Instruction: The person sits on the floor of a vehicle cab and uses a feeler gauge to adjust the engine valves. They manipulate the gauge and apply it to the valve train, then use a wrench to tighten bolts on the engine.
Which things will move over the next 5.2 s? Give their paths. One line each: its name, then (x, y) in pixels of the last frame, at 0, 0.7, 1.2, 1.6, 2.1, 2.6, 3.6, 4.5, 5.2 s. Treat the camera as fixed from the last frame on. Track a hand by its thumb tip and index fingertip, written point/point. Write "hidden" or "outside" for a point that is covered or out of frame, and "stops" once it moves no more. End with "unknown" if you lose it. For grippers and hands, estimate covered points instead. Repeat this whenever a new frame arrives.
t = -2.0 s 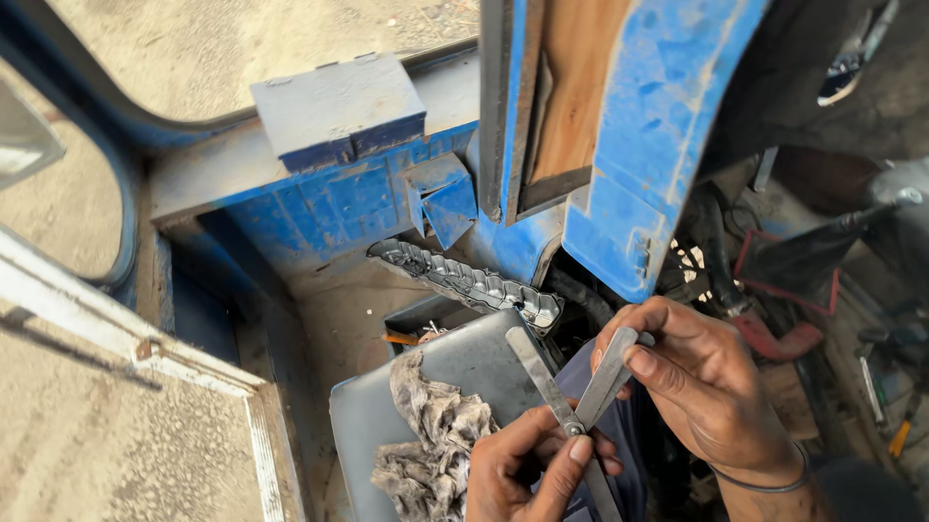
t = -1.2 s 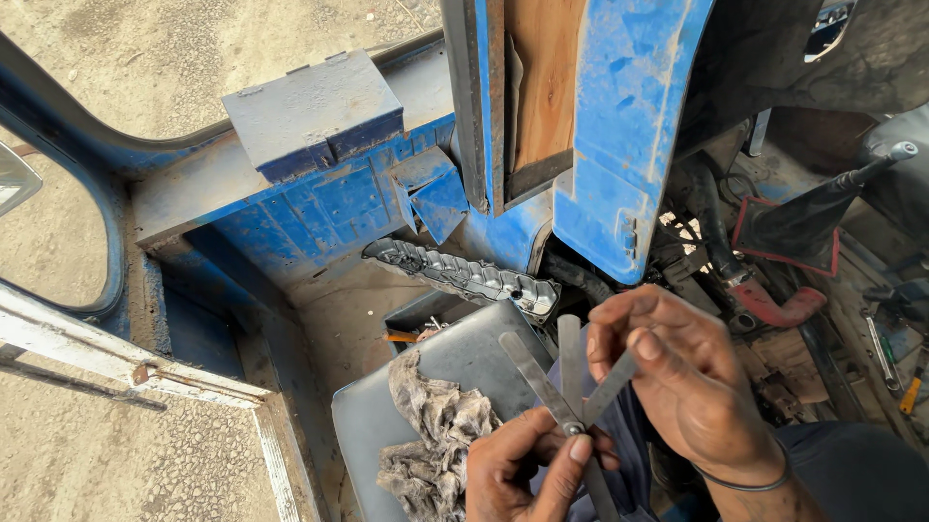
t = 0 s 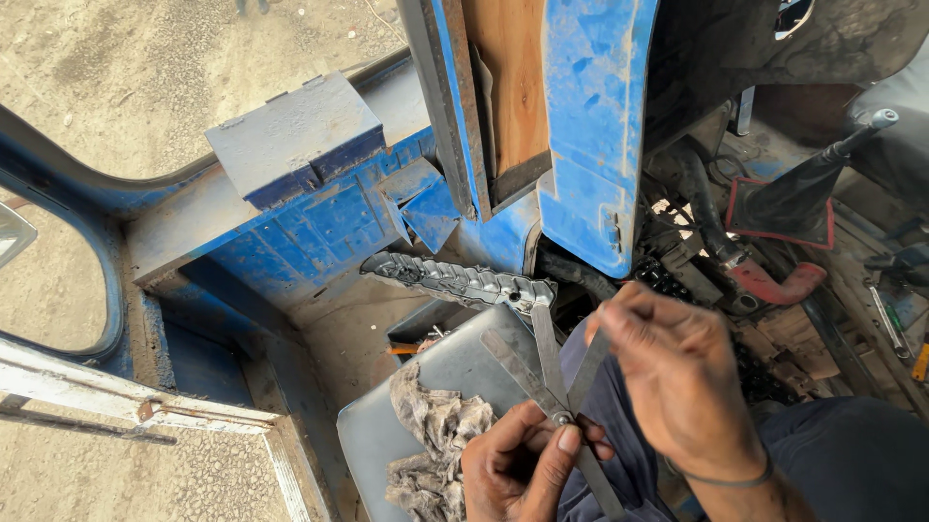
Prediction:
metal feeler gauge: (563, 418) (564, 425) (555, 421) (533, 391) (629, 365) (669, 393) (660, 402) (672, 405) (678, 410)
left hand: (571, 429)/(580, 410) (576, 436)/(588, 406) (572, 427)/(581, 399) (542, 398)/(532, 373) (513, 387)/(531, 336) (539, 364)/(557, 362) (535, 364)/(555, 366) (552, 385)/(565, 379) (540, 373)/(566, 381)
right hand: (619, 318)/(602, 330) (622, 313)/(605, 318) (606, 315)/(579, 312) (581, 381)/(569, 355) (758, 327)/(722, 335) (763, 296)/(732, 321) (704, 355)/(715, 272) (716, 360)/(729, 279) (719, 358)/(725, 279)

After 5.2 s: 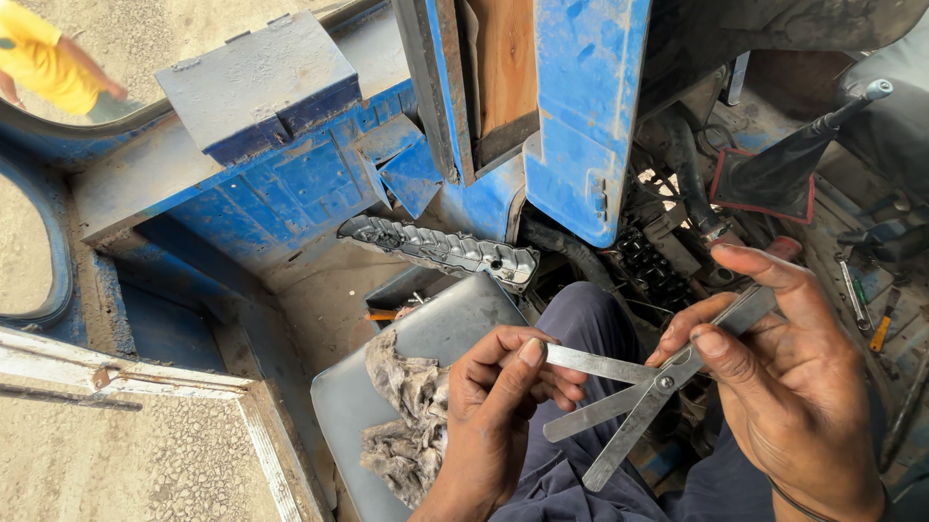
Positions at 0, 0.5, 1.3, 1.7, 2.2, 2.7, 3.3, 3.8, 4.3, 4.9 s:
metal feeler gauge: (665, 381) (665, 381) (693, 365) (689, 365) (686, 369) (680, 362) (683, 365) (678, 366) (657, 371) (674, 354)
left hand: (526, 345)/(552, 353) (529, 346)/(555, 353) (570, 392)/(587, 385) (573, 392)/(585, 398) (568, 395)/(582, 398) (572, 400)/(582, 402) (564, 388)/(581, 399) (558, 382)/(574, 398) (596, 394)/(590, 404) (579, 403)/(595, 409)
right hand: (708, 330)/(717, 249) (705, 331)/(733, 246) (745, 313)/(779, 240) (748, 316)/(773, 243) (742, 318)/(763, 256) (732, 317)/(751, 249) (736, 316)/(754, 256) (733, 320)/(768, 258) (710, 325)/(741, 265) (729, 312)/(764, 259)

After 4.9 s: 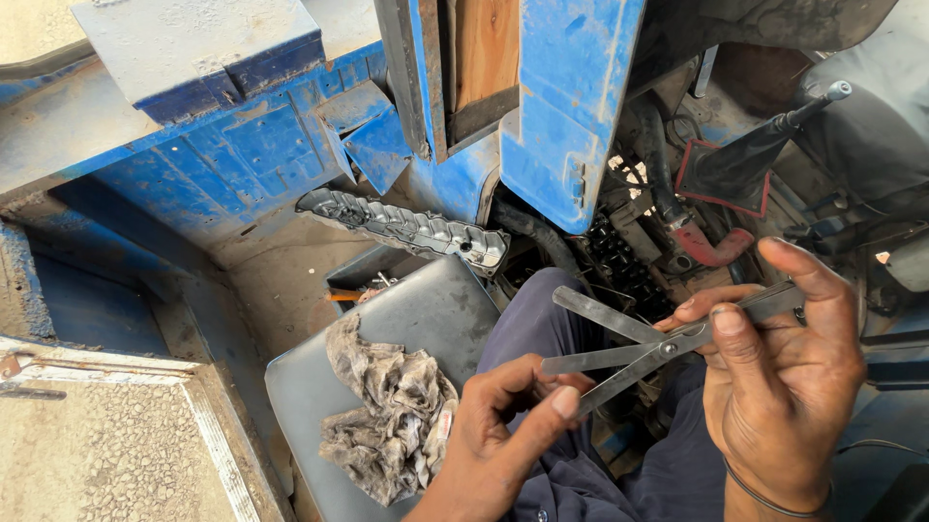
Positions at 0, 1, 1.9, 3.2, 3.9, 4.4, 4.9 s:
metal feeler gauge: (668, 348) (689, 322) (597, 342) (800, 334) (708, 350) (685, 361) (693, 359)
dirty white rag: (389, 409) (412, 399) (563, 391) (411, 375) (386, 410) stops
left hand: (569, 397)/(584, 402) (433, 403)/(392, 357) (570, 363)/(571, 350) (440, 412)/(394, 361) (625, 393)/(612, 400) (609, 387)/(612, 375) (624, 400)/(630, 393)
right hand: (725, 306)/(764, 252) (747, 289)/(784, 241) (636, 318)/(656, 289) (875, 335)/(913, 322) (769, 336)/(799, 311) (748, 348)/(774, 322) (759, 343)/(790, 320)

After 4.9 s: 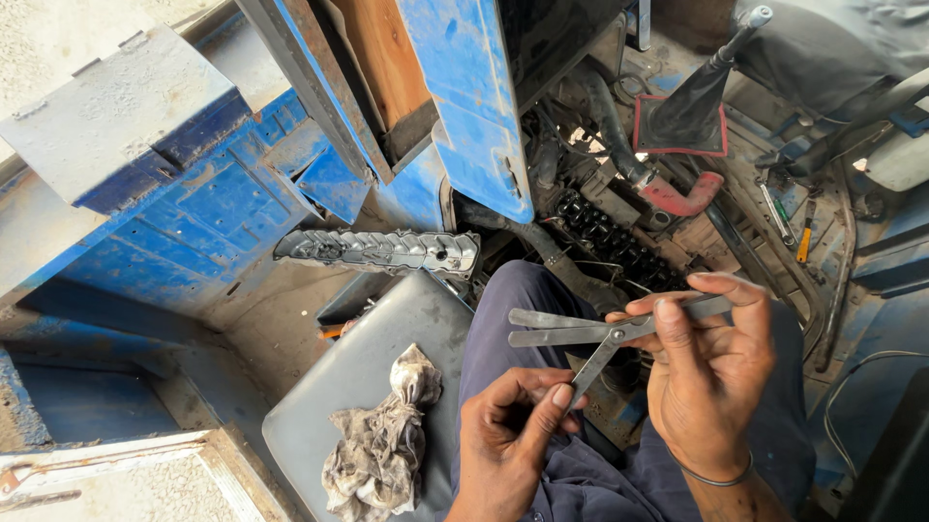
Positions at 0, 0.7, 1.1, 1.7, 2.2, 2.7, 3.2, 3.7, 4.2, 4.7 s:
metal feeler gauge: (617, 334) (631, 324) (629, 342) (627, 317) (608, 340) (578, 346) (564, 390) (564, 400) (568, 392) (565, 390)
left hand: (564, 388)/(572, 378) (553, 408)/(575, 393) (555, 401)/(560, 408) (532, 389)/(554, 378) (556, 395)/(563, 386) (520, 376)/(527, 382) (501, 361)/(513, 373) (499, 369)/(511, 378) (499, 367)/(487, 350) (496, 373)/(491, 349)
right hand: (670, 305)/(693, 276) (696, 291)/(735, 269) (696, 318)/(748, 305) (686, 296)/(727, 275) (666, 311)/(705, 283) (655, 342)/(656, 305) (575, 401)/(551, 377) (575, 405)/(552, 385) (572, 394)/(551, 378) (574, 392)/(552, 379)

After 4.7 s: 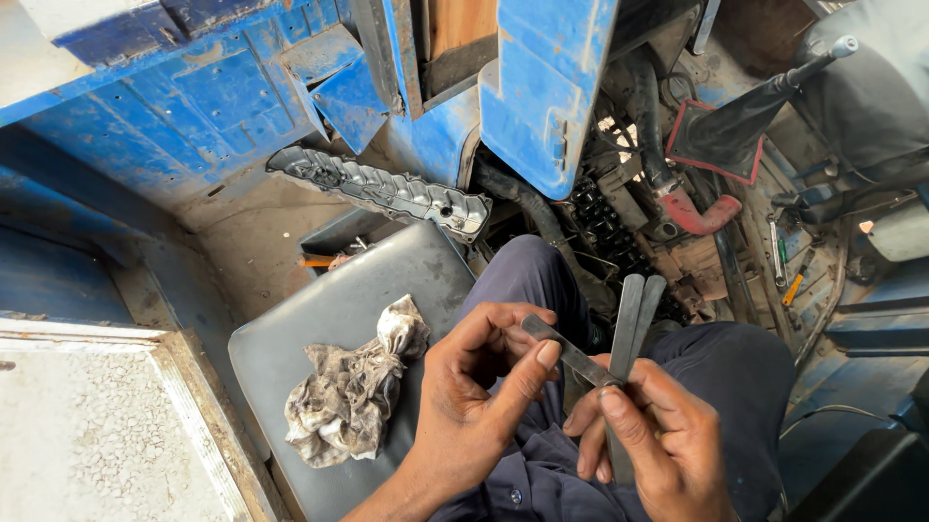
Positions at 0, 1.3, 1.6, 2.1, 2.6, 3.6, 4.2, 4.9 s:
metal feeler gauge: (613, 386) (612, 371) (569, 344) (523, 339) (514, 333) (516, 328) (522, 340) (542, 341)
left hand: (551, 352)/(546, 324) (465, 355)/(487, 333) (414, 368)/(435, 339) (353, 390)/(371, 357) (350, 393)/(371, 363) (360, 386)/(379, 357) (416, 389)/(429, 366) (448, 388)/(458, 371)
right hand: (614, 389)/(587, 369) (632, 377)/(616, 327) (599, 347)/(578, 297) (565, 350)/(544, 300) (557, 343)/(533, 271) (550, 341)/(533, 267) (549, 350)/(545, 293) (563, 352)/(560, 297)

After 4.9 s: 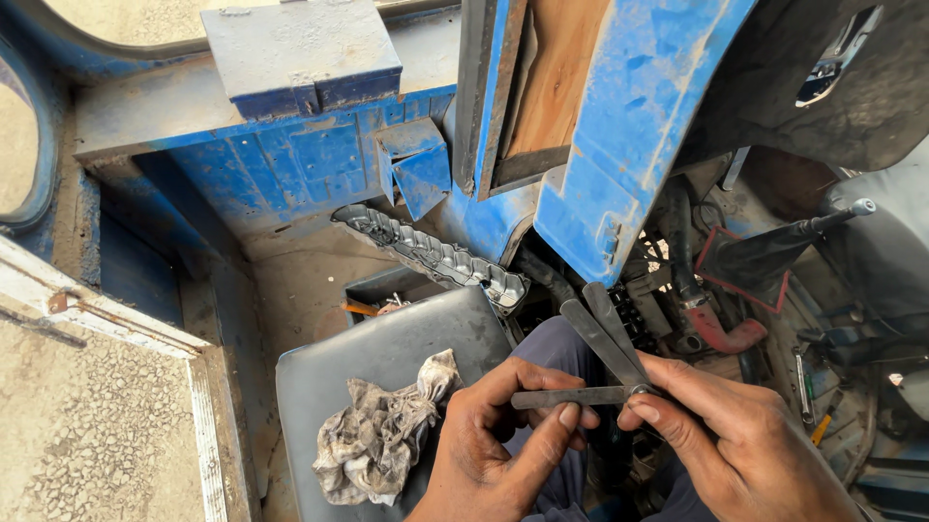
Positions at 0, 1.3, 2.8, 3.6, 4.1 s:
metal feeler gauge: (639, 391) (621, 408) (598, 419) (598, 413) (614, 404)
left hand: (572, 412)/(574, 401) (551, 356)/(549, 335) (559, 368)/(557, 352) (579, 384)/(567, 371) (572, 377)/(569, 338)
right hand: (648, 408)/(642, 361) (627, 425)/(614, 370) (602, 434)/(583, 387) (602, 428)/(587, 385) (612, 416)/(602, 375)

